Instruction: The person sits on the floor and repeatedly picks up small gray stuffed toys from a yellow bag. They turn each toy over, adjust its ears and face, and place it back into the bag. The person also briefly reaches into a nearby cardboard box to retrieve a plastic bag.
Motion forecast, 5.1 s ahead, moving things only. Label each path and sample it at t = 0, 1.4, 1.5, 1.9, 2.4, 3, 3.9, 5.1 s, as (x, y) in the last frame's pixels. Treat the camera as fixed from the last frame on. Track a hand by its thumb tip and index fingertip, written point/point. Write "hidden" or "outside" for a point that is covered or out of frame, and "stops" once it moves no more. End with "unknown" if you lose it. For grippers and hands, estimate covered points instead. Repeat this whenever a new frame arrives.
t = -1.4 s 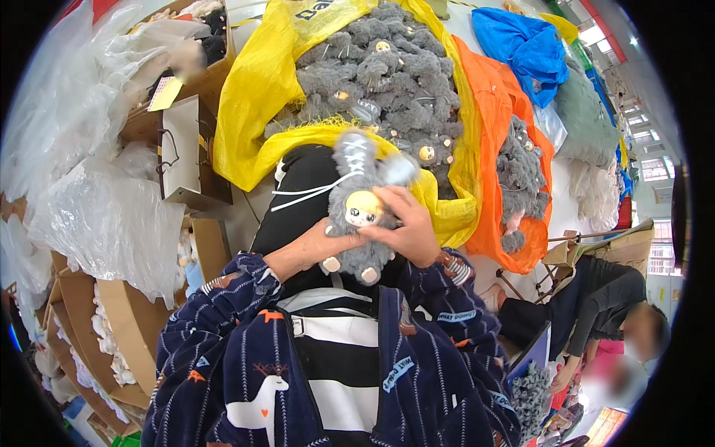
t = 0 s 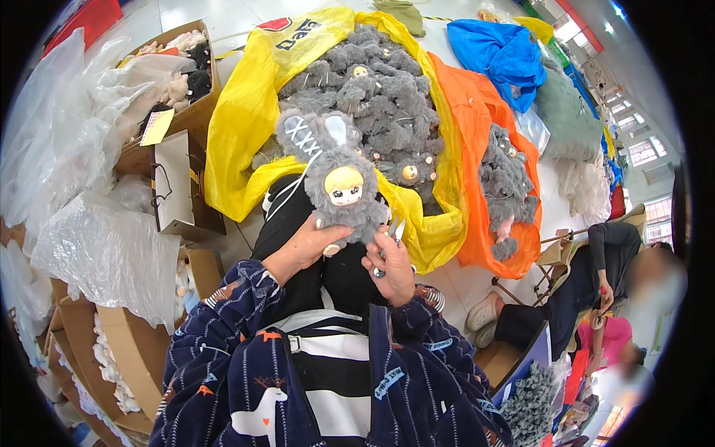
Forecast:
gray plush bunny doll: (343, 190) (320, 202) (335, 201) hidden hidden hidden hidden hidden
gray plush bunny doll: (408, 173) (408, 173) (408, 173) (408, 173) (408, 173) (408, 173) (407, 143) (335, 252)
small metal thread snips: (393, 240) (368, 246) (386, 239) (475, 211) hidden hidden (424, 171) (383, 231)
left hand: (351, 230)/(355, 210) (295, 192)/(319, 188) (307, 192)/(327, 186) (329, 213)/(342, 205) (326, 223)/(340, 214) (327, 237)/(343, 233) (294, 175)/(327, 180) (327, 231)/(337, 222)
right hand: (378, 236)/(380, 233) (347, 259)/(357, 230) (368, 249)/(369, 226) (496, 198)/(487, 193) (388, 177)/(390, 175) (417, 188)/(413, 191) (402, 175)/(411, 152) (356, 231)/(356, 221)

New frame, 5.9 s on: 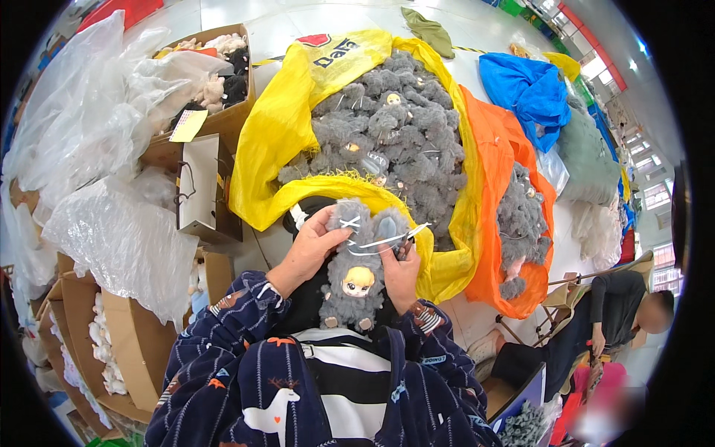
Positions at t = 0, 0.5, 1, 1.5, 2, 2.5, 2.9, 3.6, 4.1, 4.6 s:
gray plush bunny doll: (359, 274) (357, 273) (356, 272) (356, 272) (356, 273) (356, 272) (358, 272) (358, 280) (362, 281) (373, 275)
small metal thread snips: (406, 247) hidden hidden hidden hidden (392, 203) (445, 204) (418, 260) (411, 247) (445, 249)
left hand: (348, 231)/(353, 211) (345, 226)/(350, 206) (345, 229)/(346, 208) (345, 227)/(347, 206) (345, 228)/(347, 207) (347, 227)/(347, 207) (335, 233)/(331, 198) (288, 225)/(296, 222) (339, 318)/(350, 291) (363, 306)/(366, 282)
right hand: (381, 244)/(382, 236) (404, 253)/(410, 233) (365, 229)/(375, 209) (377, 232)/(382, 215) (363, 231)/(370, 213) (375, 221)/(380, 202) (430, 204)/(439, 189) (402, 259)/(396, 255) (387, 247)/(386, 238) (422, 242)/(428, 232)

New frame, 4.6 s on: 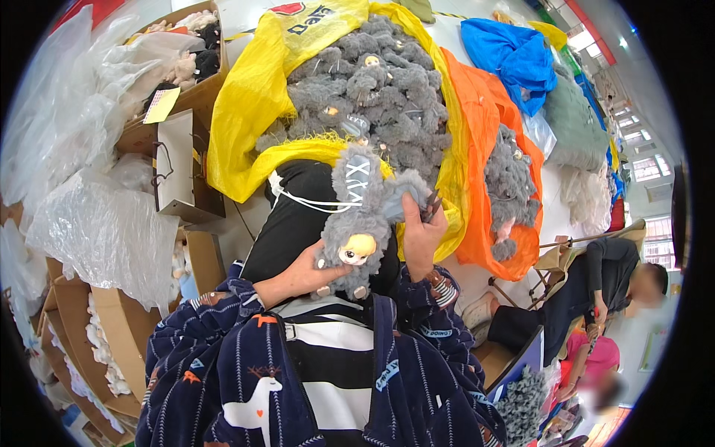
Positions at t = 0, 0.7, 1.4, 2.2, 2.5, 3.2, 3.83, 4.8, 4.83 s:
gray plush bunny doll: (357, 237) (343, 228) (340, 181) (322, 162) (321, 163) (317, 163) (325, 181) (304, 173) (304, 173)
small metal thread snips: (431, 206) (387, 223) (410, 213) (359, 255) (361, 236) (373, 229) (383, 223) (350, 251) (350, 255)
left hand: (350, 270)/(351, 246) (345, 261)/(356, 237) (346, 217)/(351, 199) (328, 191)/(347, 190) (332, 190)/(349, 188) (329, 189)/(344, 194) (338, 212)/(345, 199) (302, 184)/(320, 171) (300, 183)/(319, 172)
right hand: (406, 199)/(412, 189) (347, 251)/(353, 208) (383, 215)/(377, 206) (330, 253)/(330, 251) (332, 238)/(329, 238) (340, 262)/(345, 242) (378, 214)/(370, 217) (340, 250)/(346, 240) (338, 254)/(343, 242)

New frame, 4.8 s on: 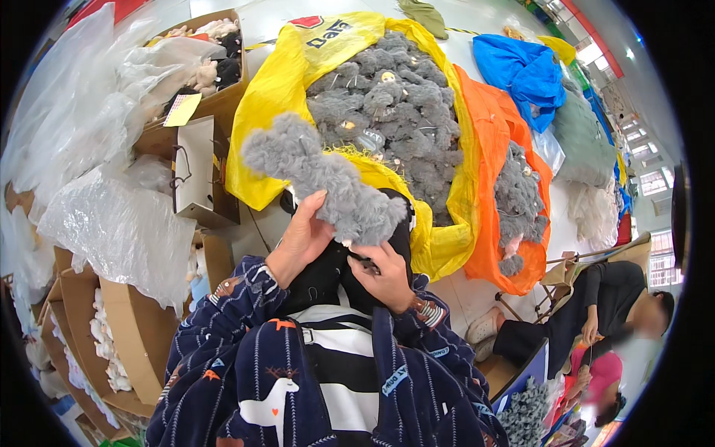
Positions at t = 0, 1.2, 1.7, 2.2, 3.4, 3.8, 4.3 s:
gray plush bunny doll: (325, 184) (338, 193) stops
small metal thread snips: (365, 264) (382, 241) hidden hidden hidden (381, 222) (394, 222)
left hand: (321, 193)/(338, 183) (347, 208)/(328, 177) (340, 212)/(333, 178) stops
right hand: (353, 262)/(359, 251) (349, 250)/(370, 225) (365, 239)/(370, 222) (364, 236)/(369, 221) (362, 235)/(367, 220) (367, 237)/(374, 220) (379, 230)/(378, 219)

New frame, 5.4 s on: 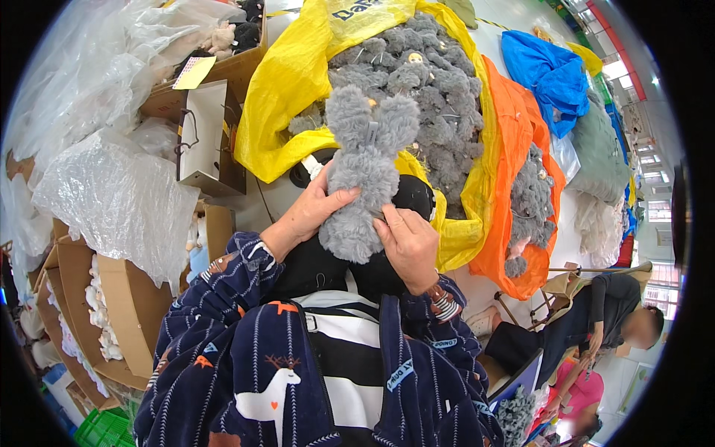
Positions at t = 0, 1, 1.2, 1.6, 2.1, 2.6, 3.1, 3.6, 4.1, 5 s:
gray plush bunny doll: (363, 177) (365, 180) (352, 179) (351, 180) (349, 182) (352, 180) (354, 178) (355, 180) (354, 183) (345, 176)
small metal thread snips: hidden (390, 217) (391, 204) (399, 201) (370, 228) (390, 191) (372, 215) (383, 233) (410, 238) (364, 260)
left hand: (358, 189)/(358, 161) (356, 213)/(357, 164) (344, 206)/(353, 173) (341, 178)/(352, 169) (337, 179)/(352, 171) (343, 179)/(351, 165) (343, 181)/(351, 165) (345, 184)/(351, 164) (350, 197)/(355, 166) (360, 202)/(365, 181)
right hand: (378, 223)/(386, 208) (368, 214)/(379, 205) (368, 214)/(376, 202) (369, 212)/(378, 201) (360, 232)/(359, 209) (379, 191)/(383, 174) (371, 221)/(369, 204) (369, 236)/(371, 216) (396, 239)/(389, 237) (367, 253)/(368, 238)

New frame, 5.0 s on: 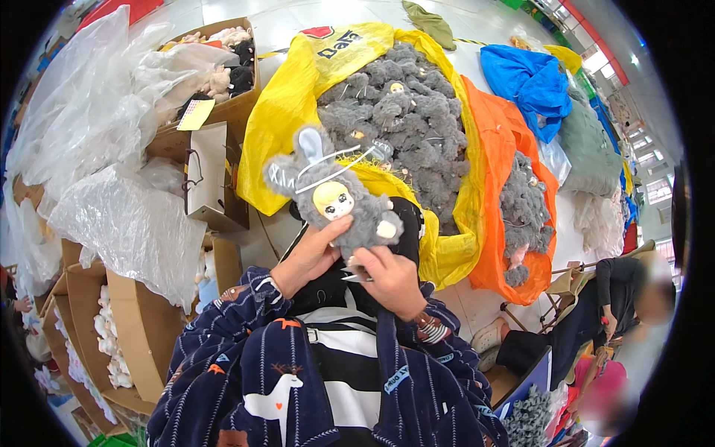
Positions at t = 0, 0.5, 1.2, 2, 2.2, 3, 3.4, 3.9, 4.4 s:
gray plush bunny doll: (335, 201) (341, 205) (372, 204) hidden hidden hidden hidden hidden hidden
gray plush bunny doll: (357, 136) (357, 136) (357, 136) (357, 136) (360, 137) (419, 205) (380, 253) (386, 245) (373, 214)
small metal thread snips: (357, 275) (388, 270) (439, 238) hidden hidden (493, 183) hidden hidden hidden
left hand: (349, 223)/(354, 205) (356, 232)/(355, 207) (341, 214)/(336, 192) (356, 219)/(363, 209) (349, 221)/(354, 213) (401, 231)/(407, 200) (364, 232)/(364, 210) (373, 287)/(378, 266) (363, 251)/(367, 232)
right hand: (361, 268)/(359, 253) (370, 267)/(383, 252) (420, 231)/(416, 233) (388, 169)/(391, 171) (377, 162)/(378, 166) (461, 183)/(461, 174) (397, 228)/(396, 217) (411, 213)/(406, 204) (389, 256)/(391, 248)

